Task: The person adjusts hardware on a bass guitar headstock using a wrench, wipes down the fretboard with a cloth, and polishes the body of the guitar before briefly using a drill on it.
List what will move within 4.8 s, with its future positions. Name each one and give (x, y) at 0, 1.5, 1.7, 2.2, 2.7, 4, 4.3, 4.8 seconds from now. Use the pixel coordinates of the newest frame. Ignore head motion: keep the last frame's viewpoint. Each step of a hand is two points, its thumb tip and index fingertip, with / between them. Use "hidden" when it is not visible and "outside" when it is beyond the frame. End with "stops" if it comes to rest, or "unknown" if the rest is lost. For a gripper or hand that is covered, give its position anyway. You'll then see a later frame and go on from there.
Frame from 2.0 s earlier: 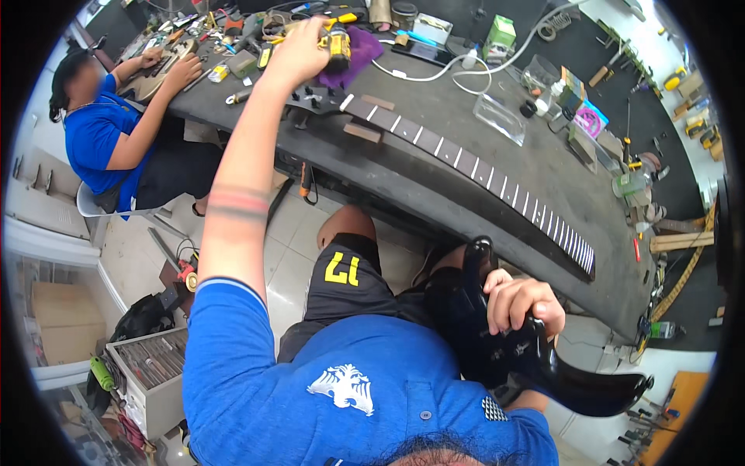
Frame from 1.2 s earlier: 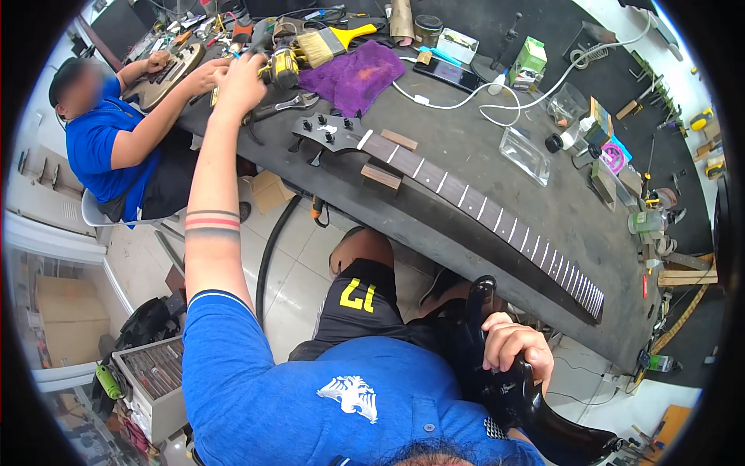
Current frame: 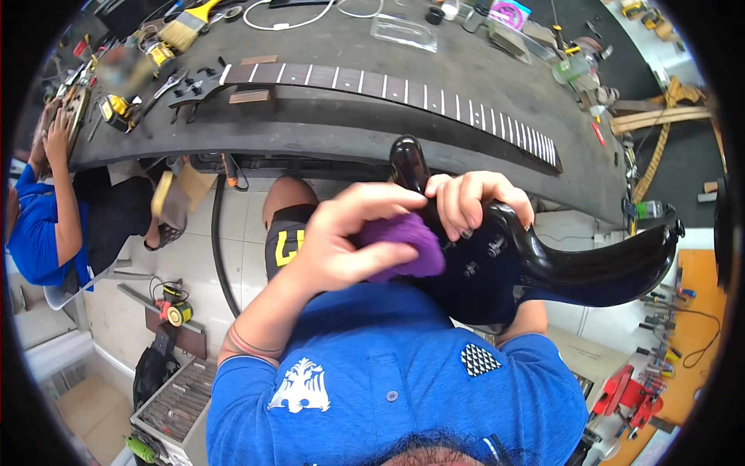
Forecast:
purple cloth: (405, 247) (261, 289) (264, 282) (264, 287) (88, 263) (449, 263) (465, 257) (476, 255)
glossy black guitar body: (501, 262) (275, 257) (271, 234) (245, 224) (322, 318) (497, 256) stops
grey sanding pad: hidden (243, 275) (249, 279) (259, 277) (139, 183) (155, 25) stops
left hand: (403, 249)/(404, 204) (256, 284)/(242, 279) (256, 282)/(242, 281) (258, 280)/(252, 274) (136, 214)/(114, 172) (420, 208)/(436, 201) (456, 238)/(467, 228) (448, 232)/(454, 213)
right hand: (505, 192)/(476, 227) (244, 185)/(273, 230) (247, 185)/(261, 222) (224, 179)/(243, 215) (290, 271)/(311, 298) (470, 159)/(449, 193) (451, 167)/(437, 194) (450, 170)/(430, 194)

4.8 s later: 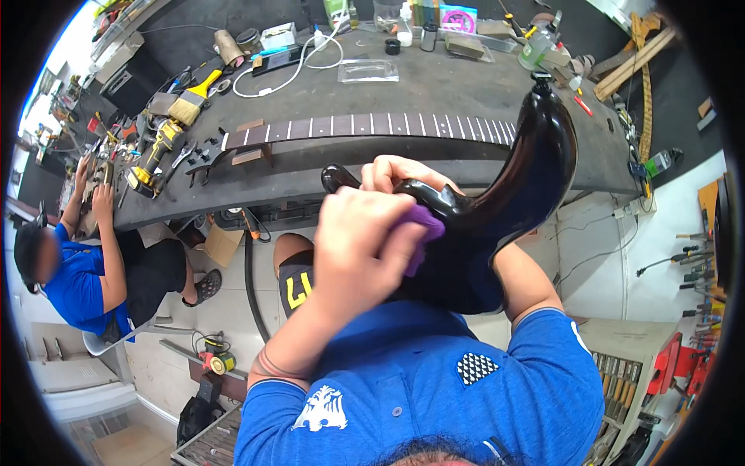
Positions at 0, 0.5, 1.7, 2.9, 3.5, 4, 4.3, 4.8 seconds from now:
purple cloth: (419, 231) (338, 267) (338, 262) (347, 231) (417, 247) (393, 257) (377, 264) (411, 246)
glossy black guitar body: (471, 239) (459, 262) (465, 250) (437, 231) (455, 243) (445, 248) (445, 247) (443, 242)
left hand: (405, 222)/(399, 203) (436, 232)/(425, 216) (438, 226)/(429, 219) (320, 201)/(304, 189) (420, 254)/(418, 245) (407, 246)/(412, 239) (360, 225)/(356, 222) (409, 254)/(413, 241)
right hand: (397, 171)/(391, 197) (428, 173)/(424, 192) (415, 159)/(416, 182) (425, 158)/(397, 172) (431, 174)/(389, 183) (415, 184)/(373, 190) (420, 181)/(377, 188) (417, 181)/(376, 184)

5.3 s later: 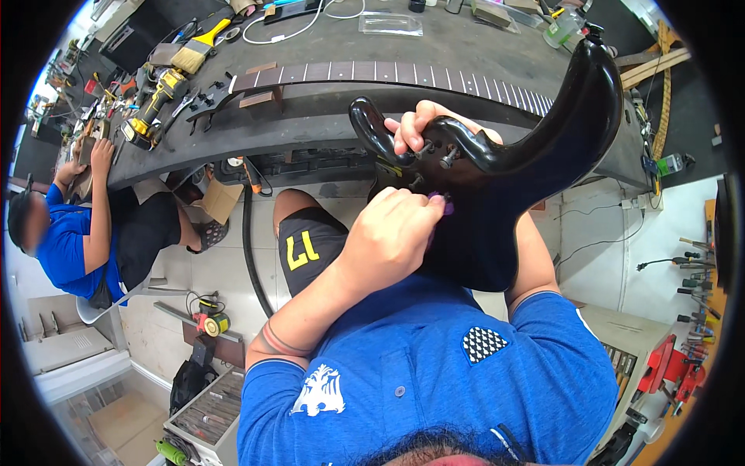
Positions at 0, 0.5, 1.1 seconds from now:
purple cloth: (440, 206) (415, 197) (376, 215)
left hand: (429, 216)/(437, 205) (417, 195)/(413, 182) (357, 170)/(367, 175)
right hand: (475, 134)/(417, 130) (473, 137)/(420, 132) (462, 153)/(418, 140)

